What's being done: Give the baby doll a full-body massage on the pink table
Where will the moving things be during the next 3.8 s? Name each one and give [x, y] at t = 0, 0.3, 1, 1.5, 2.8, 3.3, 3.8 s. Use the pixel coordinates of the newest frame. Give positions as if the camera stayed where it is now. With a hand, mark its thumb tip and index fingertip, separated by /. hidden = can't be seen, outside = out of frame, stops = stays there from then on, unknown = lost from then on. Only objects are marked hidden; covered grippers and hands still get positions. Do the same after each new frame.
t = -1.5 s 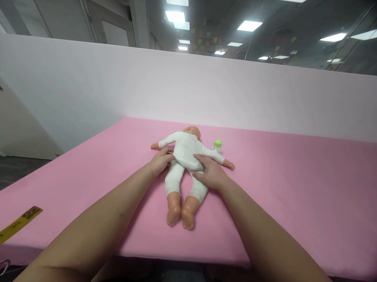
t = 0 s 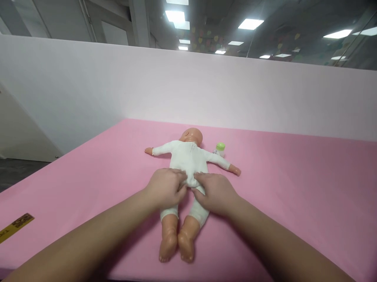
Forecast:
baby doll in white onesie: [188, 167] [188, 175] [188, 177] [188, 178] [189, 185] [189, 188] [189, 190]
left hand: [185, 186]/[187, 185] [186, 188]/[185, 190] [186, 183]/[179, 192] [181, 186]/[186, 186] [181, 179]/[189, 171] [184, 174]/[188, 167] [184, 178]/[190, 167]
right hand: [195, 189]/[196, 186] [194, 192]/[200, 194] [197, 181]/[192, 186] [197, 186]/[189, 179] [200, 183]/[192, 169] [199, 177]/[193, 171] [198, 178]/[192, 169]

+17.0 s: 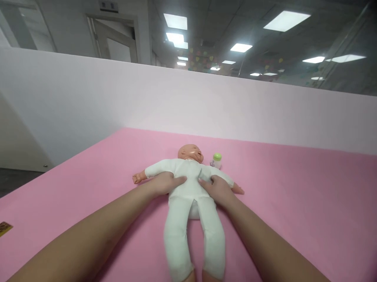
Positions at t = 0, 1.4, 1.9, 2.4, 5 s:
left hand: [186, 178]/[175, 185] [181, 172]/[178, 168] [188, 147]/[187, 146] [186, 151]/[181, 148] [187, 152]/[183, 150]
right hand: [200, 179]/[207, 185] [200, 186]/[211, 195] unknown

